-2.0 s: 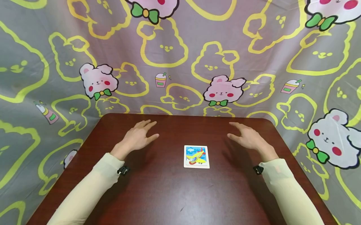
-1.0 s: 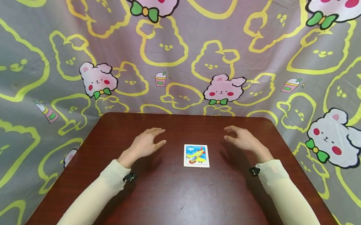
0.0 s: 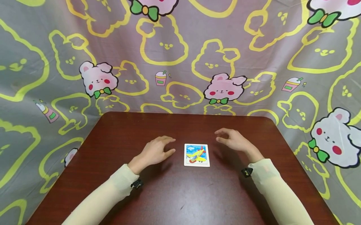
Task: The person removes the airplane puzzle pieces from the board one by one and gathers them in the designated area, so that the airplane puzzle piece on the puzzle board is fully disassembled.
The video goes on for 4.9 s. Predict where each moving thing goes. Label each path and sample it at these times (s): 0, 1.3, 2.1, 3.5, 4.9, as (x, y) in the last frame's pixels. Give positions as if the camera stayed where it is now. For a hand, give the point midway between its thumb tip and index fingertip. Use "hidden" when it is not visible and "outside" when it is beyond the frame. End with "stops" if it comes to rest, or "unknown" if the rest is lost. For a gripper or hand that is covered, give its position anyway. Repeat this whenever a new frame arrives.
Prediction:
left hand: (175, 146) (186, 159) (190, 164) (192, 168) (192, 168)
right hand: (216, 137) (202, 141) (196, 143) (191, 145) (190, 145)

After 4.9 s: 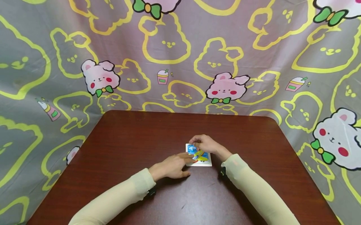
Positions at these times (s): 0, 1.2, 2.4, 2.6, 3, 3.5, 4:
blue puzzle piece with white cloud: (191, 148) (192, 148) (192, 147) (194, 147) (200, 145) (208, 143) (213, 144)
right hand: (191, 145) (191, 145) (192, 146) (194, 145) (200, 144) (209, 142) (213, 142)

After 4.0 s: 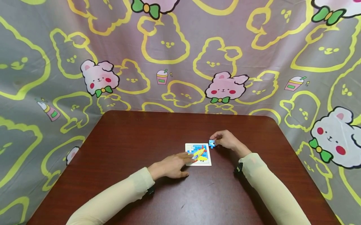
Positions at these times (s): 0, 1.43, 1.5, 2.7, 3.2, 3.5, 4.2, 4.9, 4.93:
right hand: (213, 142) (204, 142) (203, 142) (198, 145) stops

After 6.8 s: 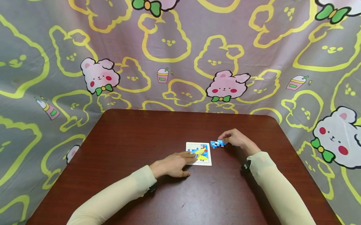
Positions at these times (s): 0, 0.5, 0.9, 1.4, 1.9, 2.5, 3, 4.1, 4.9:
right hand: (221, 140) (224, 141) (224, 140) (219, 139) (212, 139) (205, 143) stops

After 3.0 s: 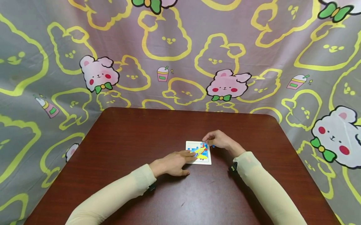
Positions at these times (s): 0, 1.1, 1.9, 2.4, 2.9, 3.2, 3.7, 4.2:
puzzle piece with red airplane tail: (204, 146) (203, 145) (204, 145) (205, 144) (210, 143) (214, 142) (223, 140) (231, 141)
right hand: (205, 143) (204, 144) (205, 144) (206, 142) (211, 140) (216, 139) (224, 138) (232, 138)

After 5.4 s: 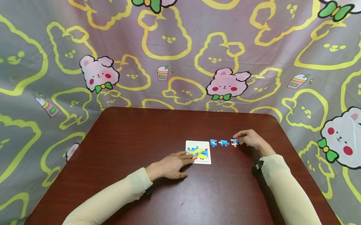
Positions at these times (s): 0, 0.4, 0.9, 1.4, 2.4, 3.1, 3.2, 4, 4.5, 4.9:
right hand: (236, 139) (235, 139) (225, 138) (215, 138) (199, 143) (194, 147) stops

